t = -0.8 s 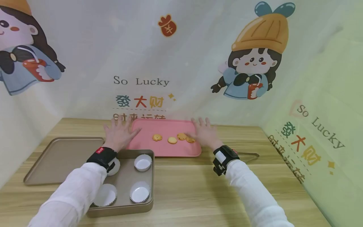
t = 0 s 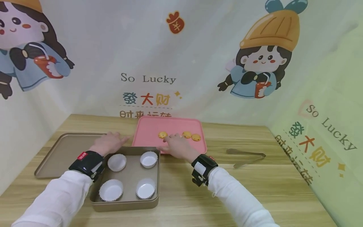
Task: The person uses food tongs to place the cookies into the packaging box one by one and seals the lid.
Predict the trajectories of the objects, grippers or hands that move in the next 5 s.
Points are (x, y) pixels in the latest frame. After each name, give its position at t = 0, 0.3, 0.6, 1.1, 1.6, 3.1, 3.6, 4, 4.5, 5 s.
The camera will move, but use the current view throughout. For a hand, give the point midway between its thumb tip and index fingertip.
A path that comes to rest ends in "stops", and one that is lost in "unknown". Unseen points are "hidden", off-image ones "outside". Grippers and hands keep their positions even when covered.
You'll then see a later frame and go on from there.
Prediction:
square metal box with paper liners: (128, 177) (128, 177) (127, 177) (128, 177) (140, 176) (179, 177) stops
left hand: (125, 134) (118, 139) (115, 144) (112, 147) (122, 148) (154, 149) (156, 149) (154, 158) (153, 160) (153, 161)
right hand: (158, 142) (156, 145) (155, 146) (156, 149) (167, 149) (198, 150) (200, 149) (200, 149) (205, 142) (245, 150)

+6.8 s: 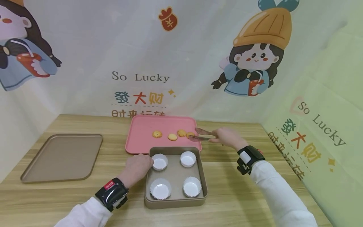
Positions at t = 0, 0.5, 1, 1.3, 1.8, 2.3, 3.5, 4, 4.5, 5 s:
metal food tongs: (207, 136) (202, 135) (202, 134) (202, 134) (202, 134) (193, 137) (173, 157) (184, 139) (185, 135) (184, 136)
round chocolate chip cookie: (190, 135) (190, 135) (191, 135) (191, 135) (191, 132) (179, 135) (159, 162) stops
right hand: (205, 139) (200, 136) (200, 137) (200, 137) (201, 137) (193, 139) (178, 157) (186, 141) (185, 137) (184, 138)

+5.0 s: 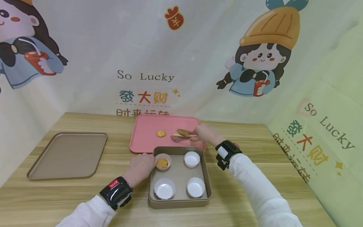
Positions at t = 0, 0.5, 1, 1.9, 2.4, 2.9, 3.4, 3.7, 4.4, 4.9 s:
metal food tongs: (189, 136) (189, 136) (194, 132) (206, 155) (203, 156) (202, 156) (201, 138) (203, 133) (197, 133) (197, 132)
pale round cookie: (177, 135) (179, 134) (181, 131) (192, 154) (192, 157) (191, 160) stops
right hand: (188, 137) (187, 137) (193, 135) (208, 155) (206, 154) (205, 154) (202, 140) (201, 136) (195, 134) (195, 134)

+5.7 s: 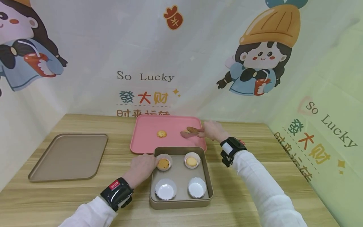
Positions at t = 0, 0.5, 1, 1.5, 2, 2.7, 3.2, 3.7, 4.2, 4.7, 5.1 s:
metal food tongs: (196, 132) (197, 133) (199, 131) (197, 134) (187, 163) (182, 184) (182, 184) (184, 152) (184, 133) (175, 133) (172, 133)
round chocolate chip cookie: (191, 131) (190, 131) (189, 129) (183, 132) (170, 164) (165, 187) stops
right hand: (195, 134) (195, 135) (196, 133) (195, 134) (192, 162) (188, 180) (187, 179) (187, 153) (184, 136) (177, 134) (174, 135)

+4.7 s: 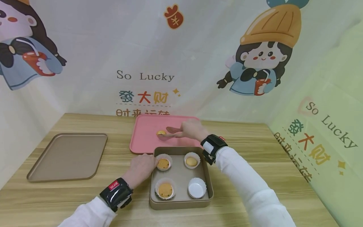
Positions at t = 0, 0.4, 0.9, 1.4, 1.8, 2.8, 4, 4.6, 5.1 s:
metal food tongs: (175, 133) (172, 133) (172, 133) (178, 131) (185, 128) (212, 167) (209, 181) (224, 144) (235, 140)
golden swirl cookie: (162, 133) (161, 133) (162, 132) (168, 129) (173, 127) (194, 168) (195, 189) stops
right hand: (177, 134) (174, 134) (174, 134) (179, 133) (187, 132) (214, 165) (213, 177) (222, 147) (228, 142)

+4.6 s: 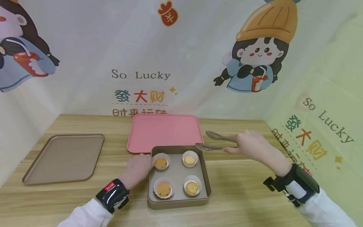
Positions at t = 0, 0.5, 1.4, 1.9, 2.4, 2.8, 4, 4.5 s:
metal food tongs: (221, 143) (233, 138) (225, 142) (226, 143) stops
right hand: (219, 145) (226, 139) (219, 147) (219, 148) (198, 155) (198, 159) stops

